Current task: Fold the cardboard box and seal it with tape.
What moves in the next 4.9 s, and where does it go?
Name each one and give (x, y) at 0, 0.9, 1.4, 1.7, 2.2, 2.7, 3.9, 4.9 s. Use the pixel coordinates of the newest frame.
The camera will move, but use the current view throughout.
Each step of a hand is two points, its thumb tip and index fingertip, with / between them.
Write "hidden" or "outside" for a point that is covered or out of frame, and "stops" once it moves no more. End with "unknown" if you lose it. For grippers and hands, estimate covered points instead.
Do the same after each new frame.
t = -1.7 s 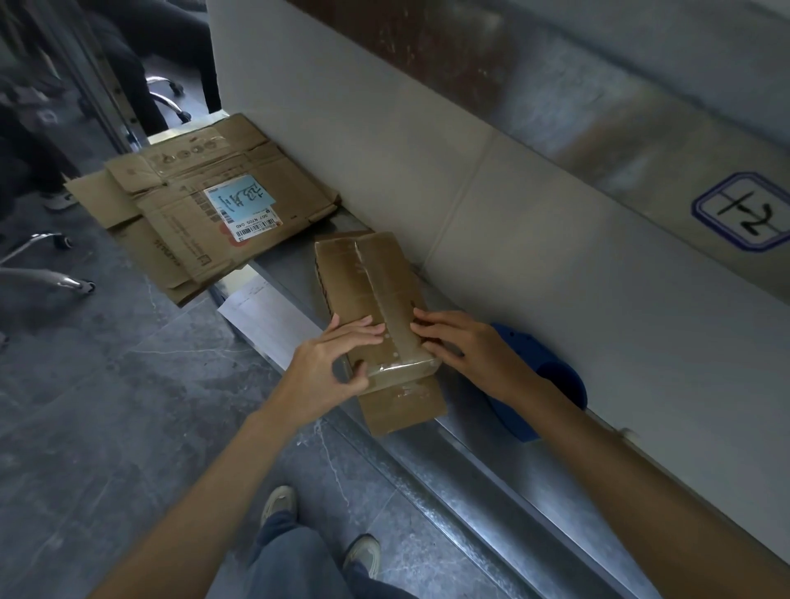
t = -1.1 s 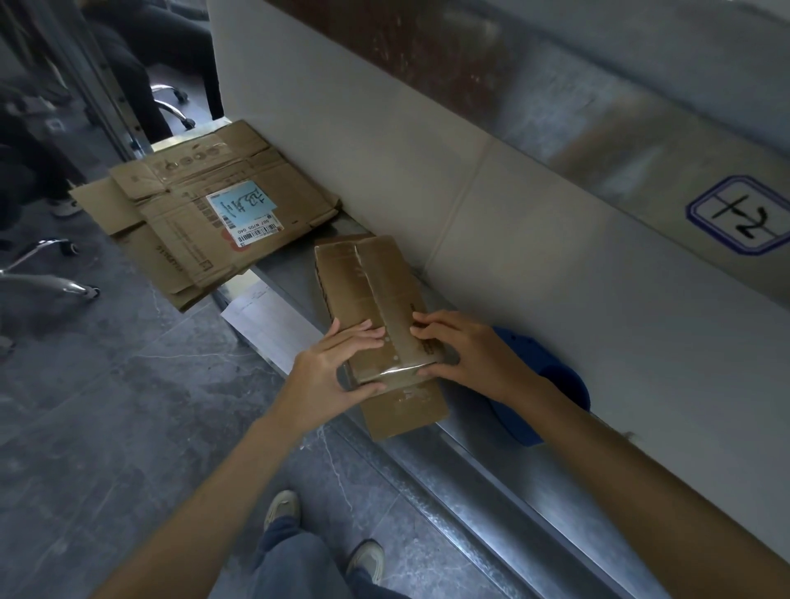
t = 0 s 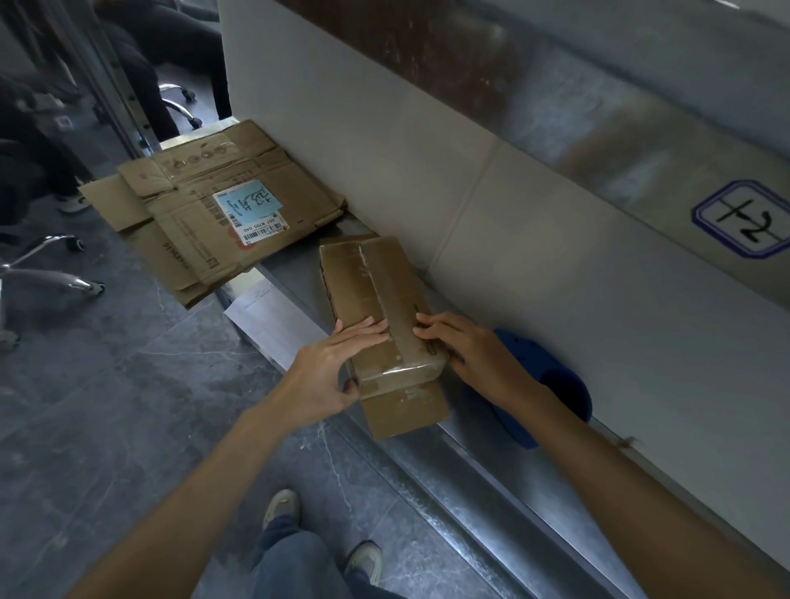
small Kasimir cardboard box: (381, 325) (381, 326) (382, 323) (382, 317) (376, 304) stops
left hand: (357, 381)/(385, 329) (361, 381)/(386, 329) (370, 391)/(389, 329) (360, 344)/(375, 289) (349, 319)/(357, 262) (368, 298)/(369, 249) (360, 301)/(377, 244) (362, 297)/(378, 245)
right hand: (439, 355)/(417, 330) (435, 379)/(415, 328) (437, 365)/(421, 319) (437, 364)/(425, 321) (408, 331)/(424, 317) (407, 319)/(440, 304) (399, 315)/(466, 308) (396, 312)/(450, 304)

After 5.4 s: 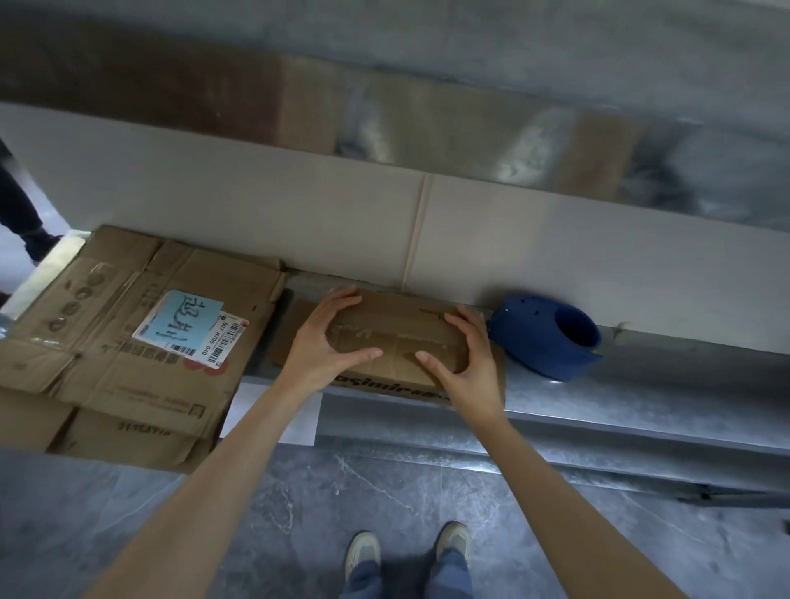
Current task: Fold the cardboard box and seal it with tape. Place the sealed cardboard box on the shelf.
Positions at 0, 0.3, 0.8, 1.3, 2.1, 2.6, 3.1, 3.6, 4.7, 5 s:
small Kasimir cardboard box: (395, 345) (397, 348) (396, 349) (400, 329) (389, 343) (391, 345) (402, 354) (397, 345) (393, 342) (449, 303)
left hand: (381, 352)/(363, 299) (374, 348)/(355, 305) (346, 379)/(320, 338) (338, 340)/(315, 291) (325, 330)/(290, 277) (335, 356)/(294, 282) (352, 390)/(309, 301) (360, 382)/(313, 289) (352, 357)/(316, 284) (384, 328)/(339, 238)
right hand: (417, 350)/(442, 317) (434, 352)/(453, 323) (446, 398)/(470, 347) (481, 325)/(500, 320) (468, 353)/(498, 301) (476, 335)/(502, 303) (496, 310)/(510, 304) (467, 328)/(486, 288) (444, 367)/(472, 308) (509, 343)/(540, 274)

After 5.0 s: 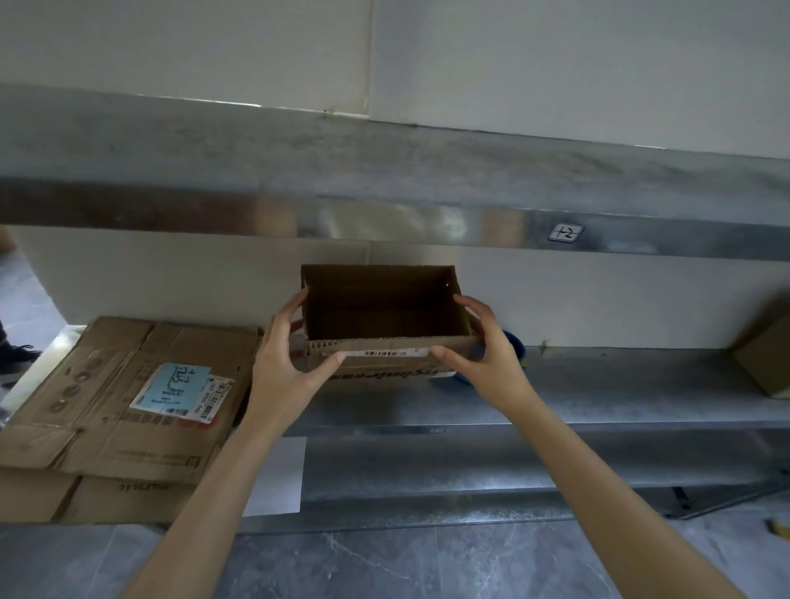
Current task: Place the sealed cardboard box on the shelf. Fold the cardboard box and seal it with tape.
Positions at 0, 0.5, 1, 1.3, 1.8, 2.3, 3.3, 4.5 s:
small Kasimir cardboard box: (385, 321) (510, 320) (654, 346) (693, 353) (684, 364) (685, 362) (712, 357) (712, 357)
left hand: (346, 353)/(307, 293) (499, 344)/(470, 282) (677, 366)/(646, 308) (716, 361)/(694, 310) (709, 363)/(677, 320) (714, 373)/(695, 327) (658, 340)/(622, 295) (240, 362)/(198, 332)
right hand: (437, 350)/(453, 301) (593, 352)/(611, 303) (780, 378)/(782, 333) outside (785, 371)/outside outside (680, 335)/(660, 297) (298, 341)/(297, 301)

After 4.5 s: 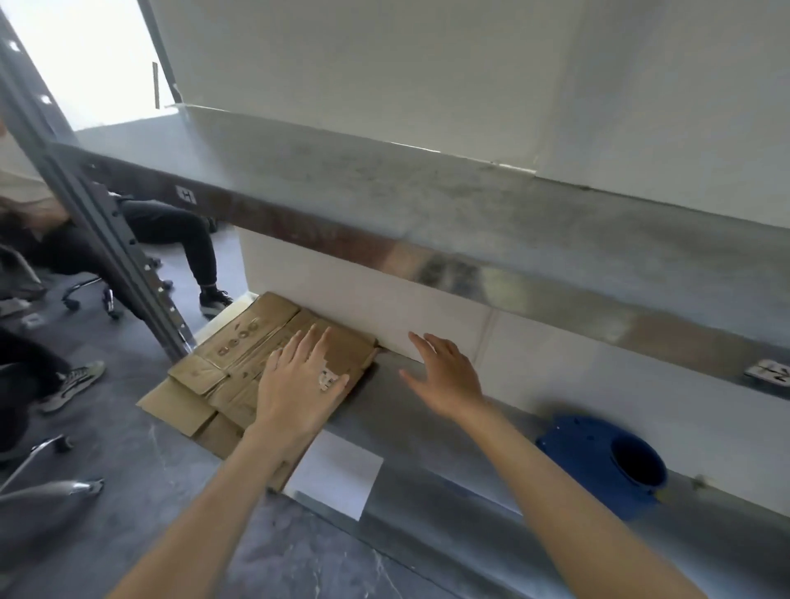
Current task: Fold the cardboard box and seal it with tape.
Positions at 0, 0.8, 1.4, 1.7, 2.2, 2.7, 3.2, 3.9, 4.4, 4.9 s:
cardboard box with blue label: (274, 364) (274, 364) (275, 369) (280, 371) (362, 379) (447, 373) (446, 389) (456, 388) (446, 390) (448, 386)
left hand: (347, 370)/(325, 331) (250, 337)/(245, 308) (255, 351)/(241, 318) (259, 358)/(237, 322) (315, 356)/(283, 316) (396, 386)/(359, 311) (392, 400)/(378, 319) (403, 388)/(403, 311) (409, 388)/(419, 336) (409, 355)/(404, 294)
right hand: (402, 367)/(413, 329) (325, 379)/(356, 350) (311, 385)/(349, 354) (320, 386)/(352, 349) (435, 388)/(474, 346) (501, 416)/(582, 377) (493, 421)/(559, 386) (513, 421)/(567, 393) (486, 408)/(527, 363) (514, 400)/(568, 355)

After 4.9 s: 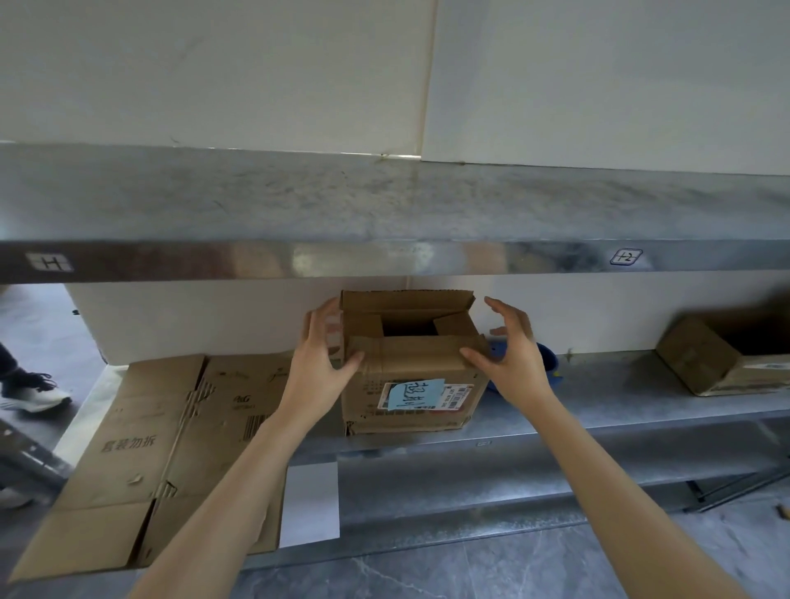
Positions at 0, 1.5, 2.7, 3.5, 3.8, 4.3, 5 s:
cardboard box with blue label: (409, 363) (383, 375) (402, 377) (436, 375) (440, 374) (435, 372) (415, 374)
blue tape dispenser: (543, 366) (543, 366) (543, 366) (511, 371) (514, 371) (514, 369) (510, 334)
left hand: (364, 351)/(339, 297) (326, 381)/(333, 362) (404, 375)/(397, 350) (404, 368)/(394, 350) (406, 367)/(394, 350) (404, 368)/(394, 350) (370, 377)/(371, 353)
right hand: (463, 350)/(488, 298) (427, 358)/(422, 334) (421, 372)/(419, 358) (519, 380)/(515, 354) (518, 388)/(504, 346) (514, 379)/(495, 338) (502, 344)/(487, 307)

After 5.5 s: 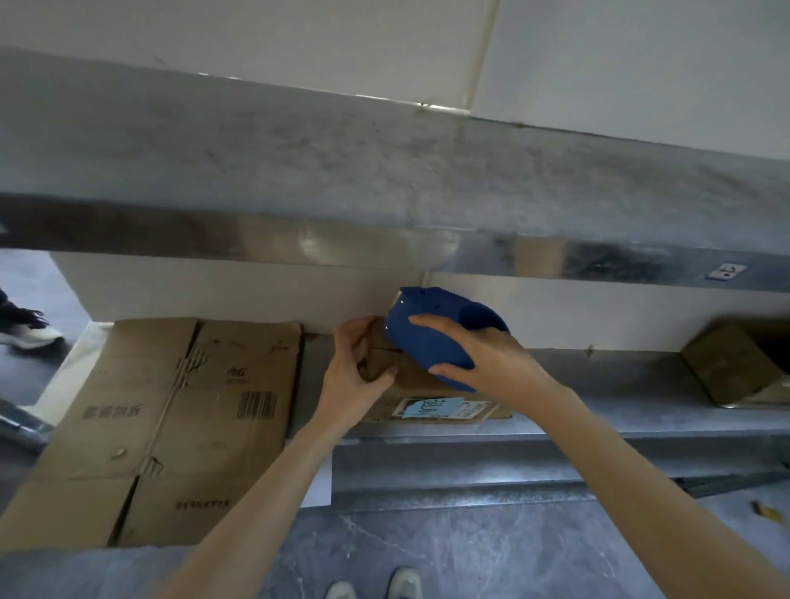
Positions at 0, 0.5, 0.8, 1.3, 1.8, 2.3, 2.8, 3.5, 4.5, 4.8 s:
cardboard box with blue label: (413, 383) (419, 385) (421, 384) (430, 381) stops
blue tape dispenser: (444, 333) (440, 333) (445, 334) (452, 333) (458, 337) (454, 346) (458, 351) (530, 343) (545, 345) (544, 344)
left hand: (395, 369)/(371, 322) (391, 366)/(379, 328) (386, 358)/(380, 321) (374, 325)/(403, 301) (379, 329)/(405, 308) (378, 334)/(406, 322) (375, 337)/(401, 316) (335, 331)/(342, 305) (373, 359)/(358, 308) (373, 361)/(351, 317)
right hand: (431, 365)/(417, 313) (427, 354)/(406, 313) (429, 365)/(408, 318) (442, 374)/(417, 326) (446, 379)/(423, 330) (443, 385)/(417, 341) (448, 385)/(419, 336) (517, 365)/(497, 313) (528, 362)/(502, 321) (526, 359)/(499, 321)

